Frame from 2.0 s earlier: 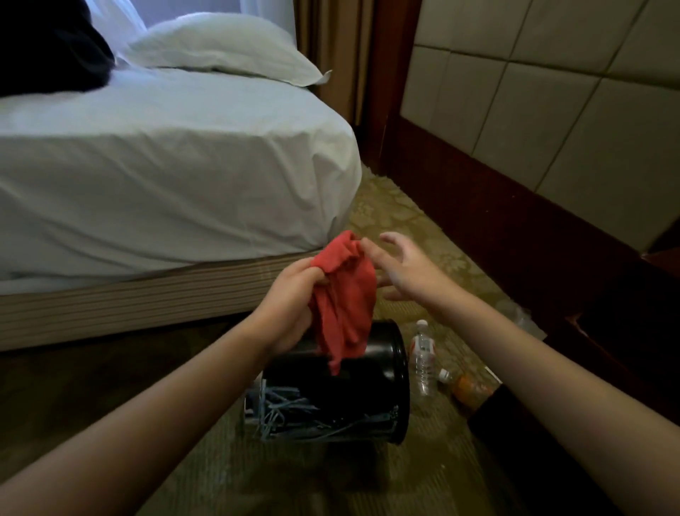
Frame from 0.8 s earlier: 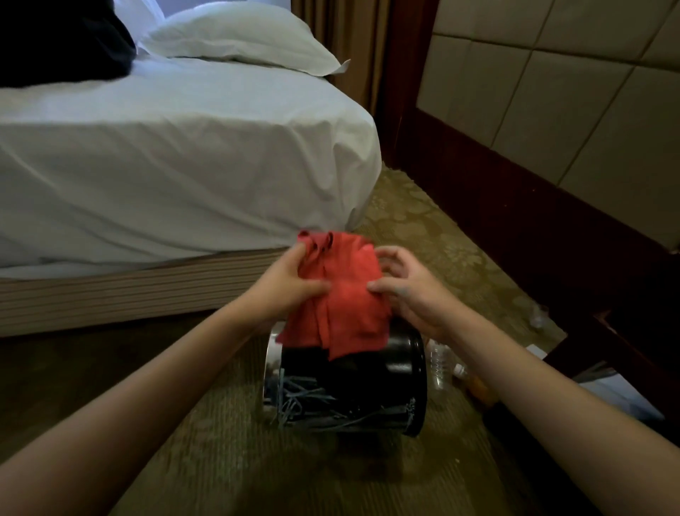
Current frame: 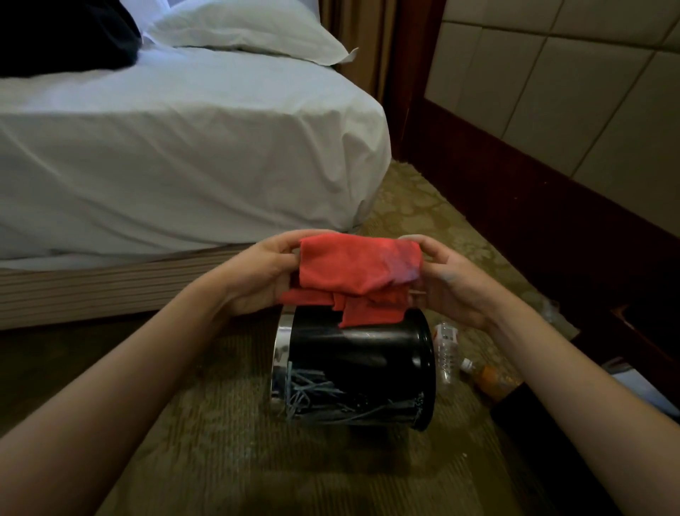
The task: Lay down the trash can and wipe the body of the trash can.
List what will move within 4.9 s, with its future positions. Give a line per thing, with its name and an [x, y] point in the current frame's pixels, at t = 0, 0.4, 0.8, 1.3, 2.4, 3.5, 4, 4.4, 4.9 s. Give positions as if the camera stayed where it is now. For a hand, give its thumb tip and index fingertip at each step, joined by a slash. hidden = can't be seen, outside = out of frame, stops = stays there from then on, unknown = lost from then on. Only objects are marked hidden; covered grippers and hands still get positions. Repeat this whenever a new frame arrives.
red cleaning cloth: [356, 275] [349, 300] [342, 321] [364, 324] [346, 326] [328, 316] [336, 320] [349, 320] [342, 323]
black trash can with chrome rim: [355, 367] [355, 367] [355, 367] [355, 367] [356, 360] [355, 357] [356, 356] stops
left hand: [318, 265]/[339, 240] [338, 283]/[340, 271] [337, 310]/[335, 308] [339, 312]/[341, 304] [296, 329]/[306, 299] [279, 300]/[304, 298] [301, 309]/[307, 300] [302, 308]/[307, 291] [304, 307]/[305, 290]
right hand: [402, 267]/[393, 246] [383, 269]/[376, 262] [358, 308]/[359, 301] [366, 303]/[373, 293] [368, 349]/[344, 331] [351, 333]/[325, 315] [358, 341]/[334, 323] [373, 343]/[344, 324] [360, 343]/[339, 329]

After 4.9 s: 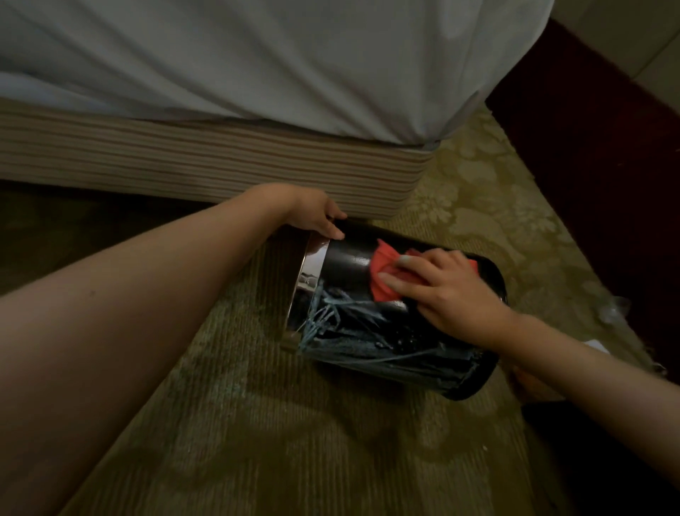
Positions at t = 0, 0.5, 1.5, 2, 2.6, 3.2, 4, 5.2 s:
red cleaning cloth: [393, 270] [391, 269] [333, 263] [402, 253] [393, 280] [355, 252] [347, 251] [333, 257]
left hand: [342, 236]/[345, 214] [343, 232]/[343, 211] [327, 229]/[345, 225] [387, 226]/[377, 225] [411, 271]/[401, 239] [371, 240]/[362, 204] [344, 276]/[364, 223] [320, 290]/[347, 228]
right hand: [412, 302]/[386, 276] [417, 306]/[386, 274] [359, 286]/[329, 263] [430, 235]/[426, 214] [434, 250]/[436, 246] [427, 247]/[427, 236] [420, 241]/[425, 241] [419, 244]/[419, 232]

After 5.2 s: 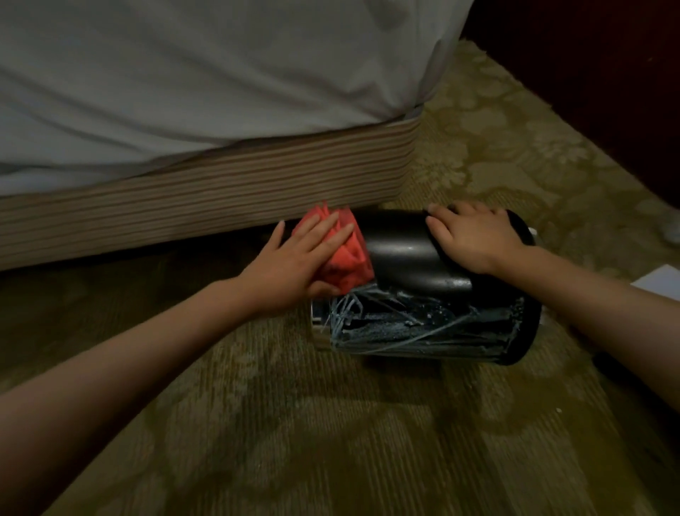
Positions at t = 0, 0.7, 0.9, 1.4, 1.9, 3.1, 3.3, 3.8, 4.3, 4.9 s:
red cleaning cloth: [340, 253] [386, 238] [346, 244] [343, 239] [356, 242] [333, 260] [341, 239] [377, 240] [405, 243] [412, 241]
left hand: [337, 288]/[346, 222] [393, 265]/[400, 205] [349, 272]/[356, 212] [343, 267]/[352, 206] [356, 272]/[372, 209] [321, 302]/[341, 244] [330, 262]/[342, 206] [381, 267]/[391, 206] [402, 275]/[423, 211] [404, 273]/[427, 205]
right hand: [427, 216]/[427, 203] [428, 212]/[427, 200] [428, 212]/[427, 200] [426, 210]/[425, 198] [427, 209]/[425, 197] [424, 203]/[423, 194] [424, 205]/[422, 195] [423, 205]/[423, 195] [422, 206]/[422, 196] [437, 199]/[429, 192]

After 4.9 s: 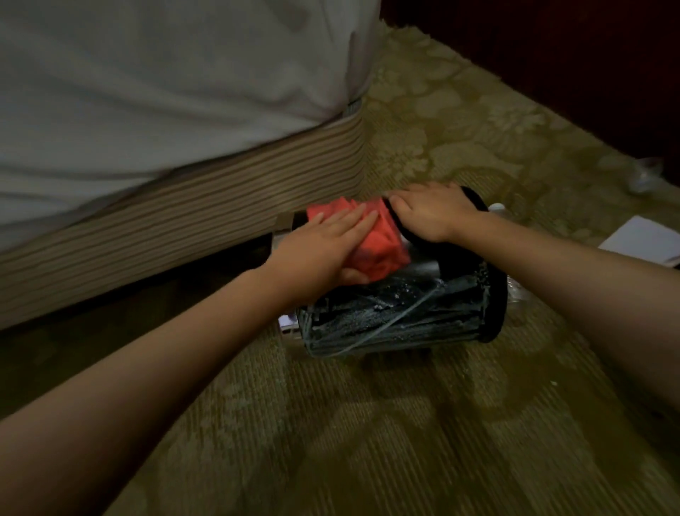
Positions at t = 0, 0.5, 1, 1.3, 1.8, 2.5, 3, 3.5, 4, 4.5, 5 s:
red cleaning cloth: [371, 240] [388, 237] [362, 243] [357, 242] [383, 242] [367, 242] [406, 228] [411, 208] [410, 218] [421, 210] [422, 208]
left hand: [368, 275]/[378, 202] [393, 274]/[395, 199] [368, 281]/[367, 201] [359, 279]/[363, 199] [379, 282]/[385, 201] [369, 281]/[361, 200] [358, 254]/[333, 201] [360, 247]/[341, 198] [362, 253]/[346, 199] [361, 245]/[344, 198] [365, 249]/[346, 199]
right hand: [391, 193]/[384, 186] [403, 158]/[403, 158] [394, 157]/[397, 158] [402, 151]/[400, 155] [401, 148]/[397, 157] [399, 142]/[393, 152] [401, 130]/[389, 142] [379, 235]/[375, 196] [405, 200]/[403, 187] [416, 190]/[414, 179] [413, 190]/[413, 179]

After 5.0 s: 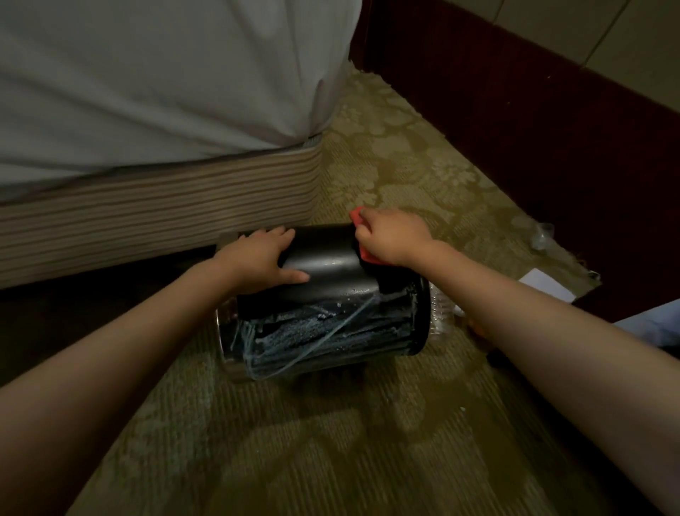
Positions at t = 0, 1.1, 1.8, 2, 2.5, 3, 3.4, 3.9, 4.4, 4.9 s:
red cleaning cloth: [365, 241] [399, 240] [404, 246] [407, 264] [408, 266] [414, 271] [414, 275] [411, 272] [410, 267] [415, 266]
left hand: [309, 274]/[296, 223] [325, 259]/[334, 221] [328, 260]/[334, 222] [328, 268]/[336, 225] [329, 269]/[336, 224] [330, 268]/[336, 223] [329, 265]/[333, 221] [328, 265]/[321, 214] [327, 263]/[323, 217] [329, 264]/[327, 218]
right hand: [359, 224]/[360, 214] [415, 258]/[395, 232] [411, 286]/[401, 254] [415, 307]/[407, 270] [417, 313]/[409, 271] [426, 323]/[415, 276] [422, 323]/[413, 282] [423, 320]/[410, 281] [422, 317]/[407, 278] [433, 316]/[416, 275]

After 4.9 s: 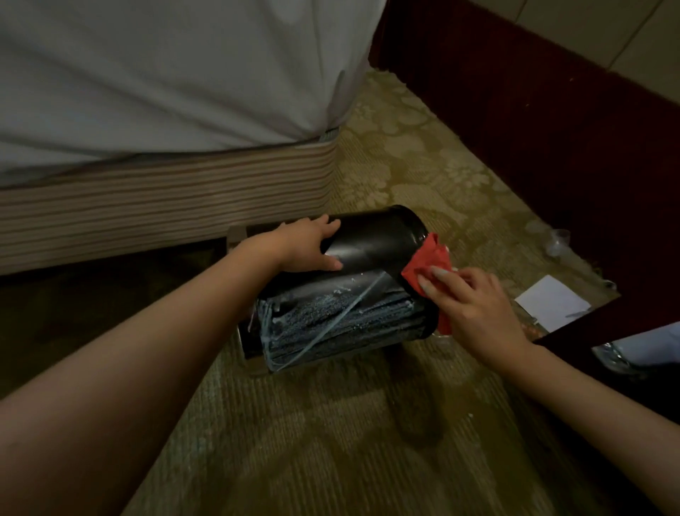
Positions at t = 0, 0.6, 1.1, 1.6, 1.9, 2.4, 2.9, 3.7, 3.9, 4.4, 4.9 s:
red cleaning cloth: [428, 267] [412, 241] [408, 250] [409, 254] [402, 253] [399, 253] [402, 254] [388, 252] [360, 253] [354, 251] [340, 262]
left hand: [342, 262]/[341, 215] [339, 264]/[342, 217] [338, 260]/[340, 215] [337, 253]/[341, 211] [335, 254]/[339, 214] [333, 254]/[339, 214] [330, 251]/[337, 214] [326, 248]/[334, 212] stops
right hand: [445, 319]/[430, 276] [425, 268]/[411, 243] [420, 282]/[400, 259] [422, 286]/[399, 269] [416, 284]/[393, 270] [419, 285]/[391, 271] [419, 287]/[394, 273] [411, 283]/[379, 269] [387, 281]/[354, 271] [381, 272]/[351, 265] [365, 288]/[332, 278]

